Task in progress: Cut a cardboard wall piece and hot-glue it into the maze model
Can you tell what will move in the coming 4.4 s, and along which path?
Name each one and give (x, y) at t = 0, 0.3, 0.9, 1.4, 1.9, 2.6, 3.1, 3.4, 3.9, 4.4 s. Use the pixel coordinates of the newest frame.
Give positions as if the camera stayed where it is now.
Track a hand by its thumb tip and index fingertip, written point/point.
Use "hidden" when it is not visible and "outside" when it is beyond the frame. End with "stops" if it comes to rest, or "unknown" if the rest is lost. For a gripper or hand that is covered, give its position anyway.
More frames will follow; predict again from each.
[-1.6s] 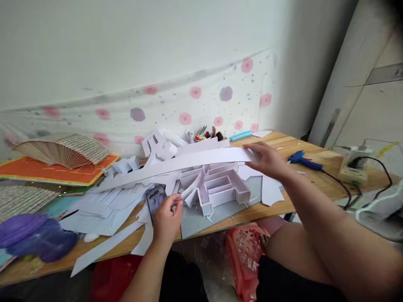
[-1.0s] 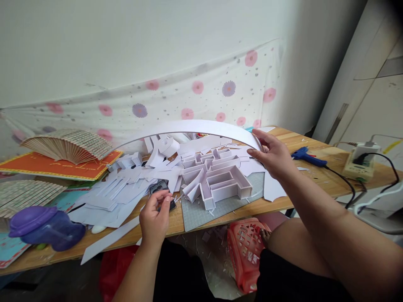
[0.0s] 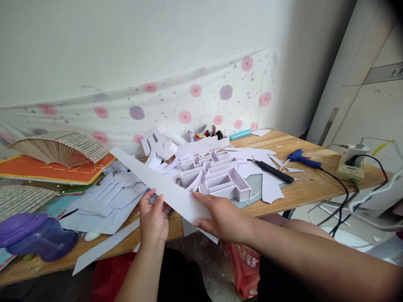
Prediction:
long white cardboard strip: (165, 188) (167, 186) (172, 178) (175, 170) stops
black utility knife: (274, 171) (274, 171) (274, 171) (269, 167) (261, 164) (263, 140) (240, 162) (234, 164) stops
left hand: (164, 192)/(154, 191) (179, 204)/(181, 205) (204, 193)/(198, 195) (209, 180)/(204, 182) (210, 183)/(206, 181) (209, 183)/(203, 187) stops
right hand: (195, 226)/(193, 192) (202, 208)/(195, 192) (235, 168)/(229, 165) (270, 171)/(267, 164) (256, 160)/(252, 155) (247, 158)/(240, 147) (224, 164)/(224, 175) (218, 167)/(221, 177) stops

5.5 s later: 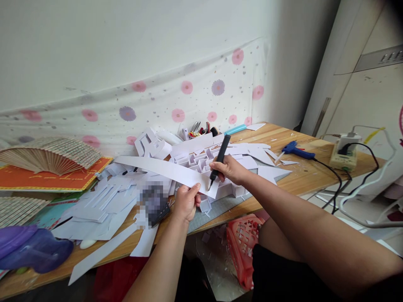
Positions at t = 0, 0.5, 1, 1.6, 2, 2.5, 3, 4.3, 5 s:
long white cardboard strip: (167, 169) (168, 170) (166, 177) (163, 177) (156, 180) (152, 181) (153, 184) (146, 196) (146, 196)
small white cardboard wall piece: hidden hidden hidden hidden (200, 196) (196, 198) (206, 183) (198, 203) (200, 206)
black utility knife: (220, 158) (226, 151) (266, 154) (260, 163) stops
left hand: (203, 182)/(199, 186) (203, 184)/(198, 188) (200, 186)/(196, 190) (194, 188)/(191, 188) (186, 191)/(184, 195) (180, 193)/(177, 196) (182, 198)/(178, 202) (190, 209)/(194, 211) (198, 209)/(198, 212)
right hand: (208, 164)/(217, 174) (214, 155)/(221, 164) (269, 156)/(264, 149) (202, 188)/(206, 192) (195, 204)/(194, 203) (188, 208)/(192, 206) (202, 180)/(204, 188) (196, 201)/(191, 192) (200, 208)/(192, 197)

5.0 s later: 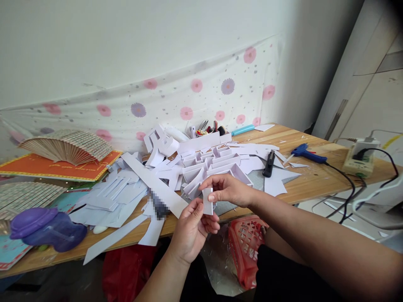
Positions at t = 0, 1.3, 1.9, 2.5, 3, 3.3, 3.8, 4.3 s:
small white cardboard wall piece: (208, 201) (198, 203) (195, 202) (195, 200) (196, 202) (194, 201) stops
black utility knife: (269, 164) (216, 189) (209, 199) (208, 196) (210, 193) (208, 196) (207, 203) (210, 195)
left hand: (206, 203)/(205, 207) (196, 199)/(193, 211) (194, 197)/(191, 209) (194, 197)/(192, 209) (195, 198)/(192, 212) (194, 197)/(190, 209) stops
right hand: (208, 202)/(200, 192) (224, 195)/(213, 188) (217, 206)/(212, 201) (214, 203)/(211, 198) (214, 200)/(212, 195) (213, 203)/(212, 198) (214, 209)/(212, 205) (214, 201)/(213, 198)

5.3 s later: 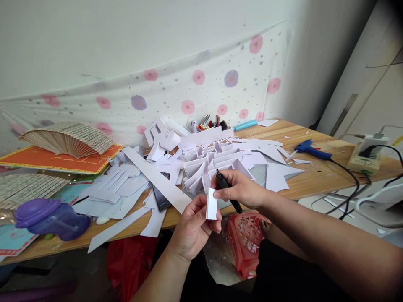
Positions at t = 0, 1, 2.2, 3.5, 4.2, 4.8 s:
small white cardboard wall piece: (212, 204) (203, 199) (193, 194) (205, 205) (208, 206) (211, 206)
black utility knife: (228, 190) (217, 190) (213, 198) (218, 192) (225, 180) (223, 190)
left hand: (209, 205)/(210, 207) (202, 199)/(201, 201) (195, 196)/(192, 198) (204, 202)/(204, 212) (208, 203)/(209, 210) (209, 206)/(207, 211)
right hand: (214, 197)/(215, 191) (211, 200)/(217, 192) (210, 206)/(215, 199) (219, 191)/(214, 189) (216, 182)/(216, 182) (213, 197)/(212, 195)

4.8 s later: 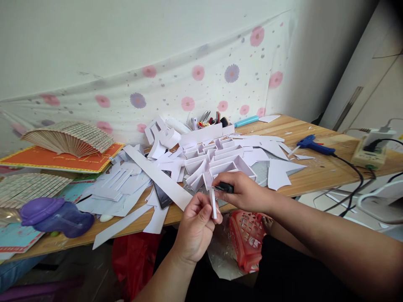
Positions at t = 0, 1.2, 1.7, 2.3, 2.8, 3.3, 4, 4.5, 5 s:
small white cardboard wall piece: (213, 203) (207, 200) (206, 202) (208, 201) (202, 197) (204, 197) (209, 206) (220, 218) (211, 211)
black utility knife: (225, 187) (220, 232) (221, 201) (220, 209) (221, 229) (219, 194) (218, 193) (221, 186) (221, 198)
left hand: (211, 203)/(209, 208) (207, 200)/(204, 200) (206, 201)/(203, 199) (208, 201)/(206, 200) (203, 196)/(199, 198) (205, 197)/(206, 201) (206, 205)/(212, 209) (214, 214)/(222, 220) (208, 209)/(218, 207)
right hand: (215, 194)/(213, 192) (227, 260)/(226, 238) (218, 226)/(221, 215) (221, 238)/(220, 225) (228, 258)/(231, 239) (219, 199)/(214, 197) (216, 194)/(212, 193) (219, 190)/(214, 187) (218, 199)/(214, 198)

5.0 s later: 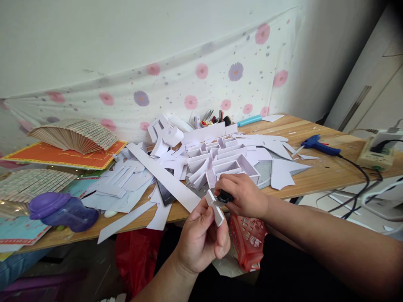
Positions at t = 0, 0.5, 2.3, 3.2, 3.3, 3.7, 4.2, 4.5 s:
small white cardboard wall piece: (215, 208) (217, 211) (190, 177) hidden hidden hidden (171, 178) (173, 189)
black utility knife: (225, 196) (224, 195) (266, 154) stops
blue hot glue gun: (319, 145) (319, 145) hidden (217, 151) (217, 151) (213, 157) (218, 164) (216, 172)
left hand: (213, 206)/(222, 205) (213, 208)/(224, 207) (188, 179)/(188, 170) (189, 180)/(195, 182) (190, 180)/(195, 183) (192, 182)/(195, 183) (180, 176)/(182, 177) (181, 182)/(182, 185)

